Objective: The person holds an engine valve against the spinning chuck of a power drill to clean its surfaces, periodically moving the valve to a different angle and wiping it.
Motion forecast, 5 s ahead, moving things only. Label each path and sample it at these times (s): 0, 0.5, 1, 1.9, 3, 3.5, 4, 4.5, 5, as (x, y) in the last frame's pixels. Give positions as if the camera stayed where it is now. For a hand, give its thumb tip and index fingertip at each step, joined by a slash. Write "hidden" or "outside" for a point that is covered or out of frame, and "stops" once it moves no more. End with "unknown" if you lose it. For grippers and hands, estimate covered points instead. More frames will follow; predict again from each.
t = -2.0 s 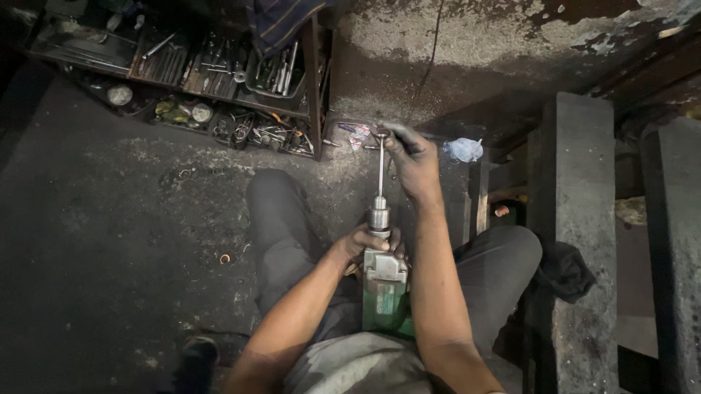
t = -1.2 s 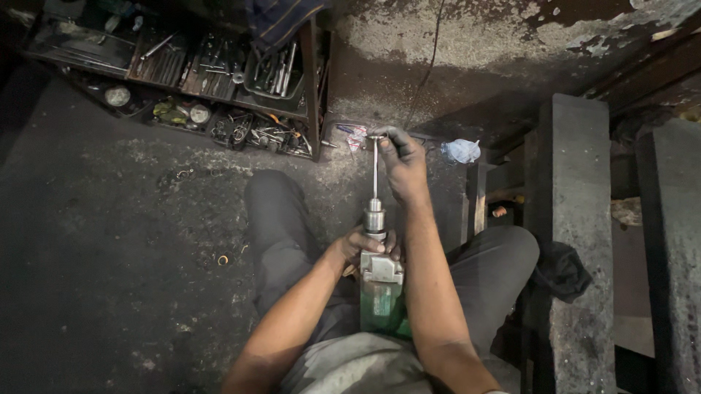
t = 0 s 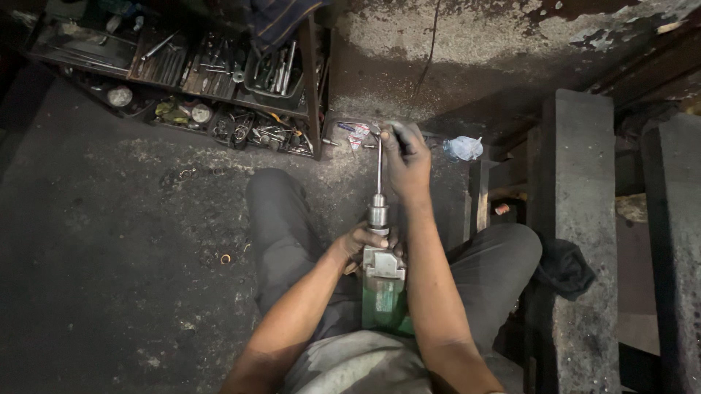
small piece of sandpaper: (388, 131) (386, 134) (388, 133) (391, 138) (381, 164) (384, 172) (384, 170) (384, 180) (383, 171)
right hand: (382, 135)/(385, 125) (378, 138)/(386, 122) (388, 133)/(384, 126) (389, 139)/(383, 136) (390, 146)/(371, 145) (388, 151)/(374, 151) (385, 154)/(376, 156) (389, 163)/(379, 165) (386, 156)/(378, 157)

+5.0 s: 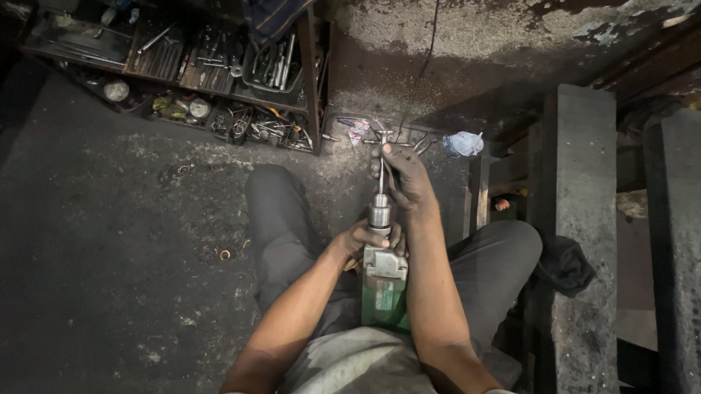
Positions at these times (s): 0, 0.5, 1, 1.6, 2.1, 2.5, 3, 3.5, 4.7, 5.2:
right hand: (386, 151)/(378, 152) (385, 140)/(369, 139) (385, 141)/(372, 142) (380, 143)/(371, 150) (380, 141)/(371, 143) (381, 139)/(371, 147) (384, 137)/(372, 140) stops

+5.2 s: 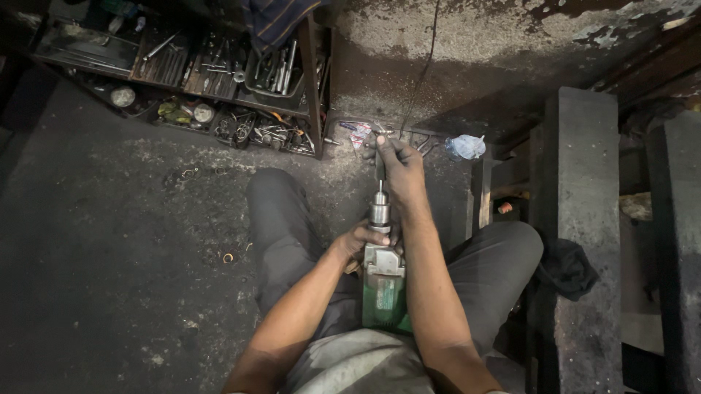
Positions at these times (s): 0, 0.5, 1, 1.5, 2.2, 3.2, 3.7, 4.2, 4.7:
small piece of sandpaper: (380, 162) (382, 158) (390, 141) (388, 136) (387, 145) (390, 132) stops
right hand: (382, 139)/(371, 145) (386, 139)/(375, 143) (388, 137)/(388, 123) (394, 132)/(382, 123) (401, 128)/(384, 131) (396, 134)/(391, 121) (383, 142)/(386, 119) (386, 137)/(387, 124) (386, 136)/(385, 124)

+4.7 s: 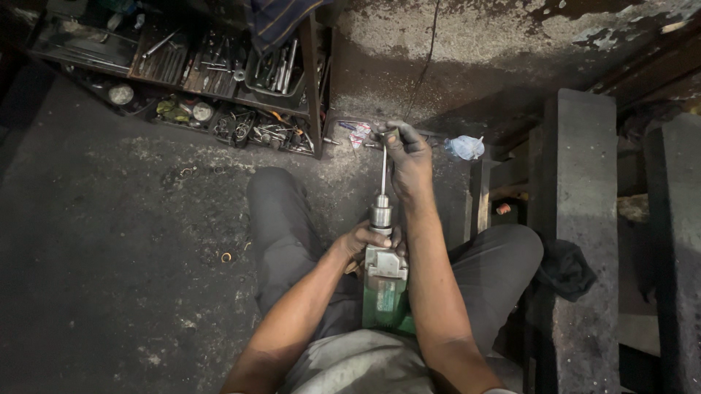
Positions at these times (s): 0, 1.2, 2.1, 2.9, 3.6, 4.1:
small piece of sandpaper: (390, 135) (393, 132) (393, 134) (392, 133) (390, 136) (425, 134)
right hand: (388, 136)/(387, 123) (396, 134)/(391, 125) (392, 134)/(388, 130) (392, 137)/(390, 128) (386, 137)/(387, 128) (416, 135)/(422, 122)

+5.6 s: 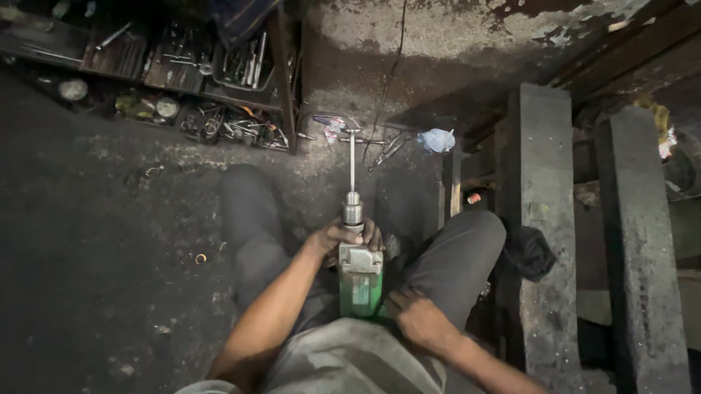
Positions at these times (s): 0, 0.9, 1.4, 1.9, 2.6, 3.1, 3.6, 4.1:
green power drill: (359, 267) (358, 266) (357, 265) (359, 270) (362, 272) (362, 277) (353, 284) (349, 271)
steel engine valve: (353, 160) (348, 159) (342, 161) (340, 168) (341, 173) (340, 177) (322, 208) (324, 184)
left hand: (356, 244)/(363, 241) (351, 234)/(367, 228) (344, 235)/(346, 228) (343, 266)/(341, 254) (319, 240)/(301, 206) (338, 230)/(353, 193) (349, 280)/(378, 257) (369, 237)/(355, 236)
right hand: (403, 325)/(392, 304) (331, 197)/(333, 197) (333, 208)/(337, 201) (325, 224)/(331, 211) (332, 235)/(331, 225) (332, 242)/(332, 218) (324, 302)/(350, 250) (331, 285)/(346, 249)

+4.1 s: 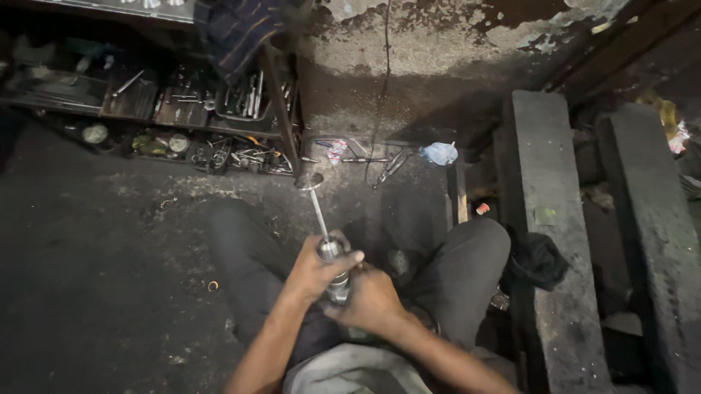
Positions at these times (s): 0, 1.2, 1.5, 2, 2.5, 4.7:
green power drill: (344, 293) (349, 288) (347, 285) (347, 280) (348, 270) (341, 256)
steel engine valve: (317, 208) (318, 195) (308, 185) (268, 146) (92, 21) outside
left hand: (362, 258)/(348, 259) (326, 230)/(320, 224) (320, 207)/(324, 205) (266, 172)/(284, 160) (71, 0)/outside outside
right hand: (328, 308)/(341, 271) (329, 285)/(346, 260) (326, 285)/(346, 264) (328, 283)/(351, 264) (329, 277)/(353, 256) (326, 261)/(346, 241)

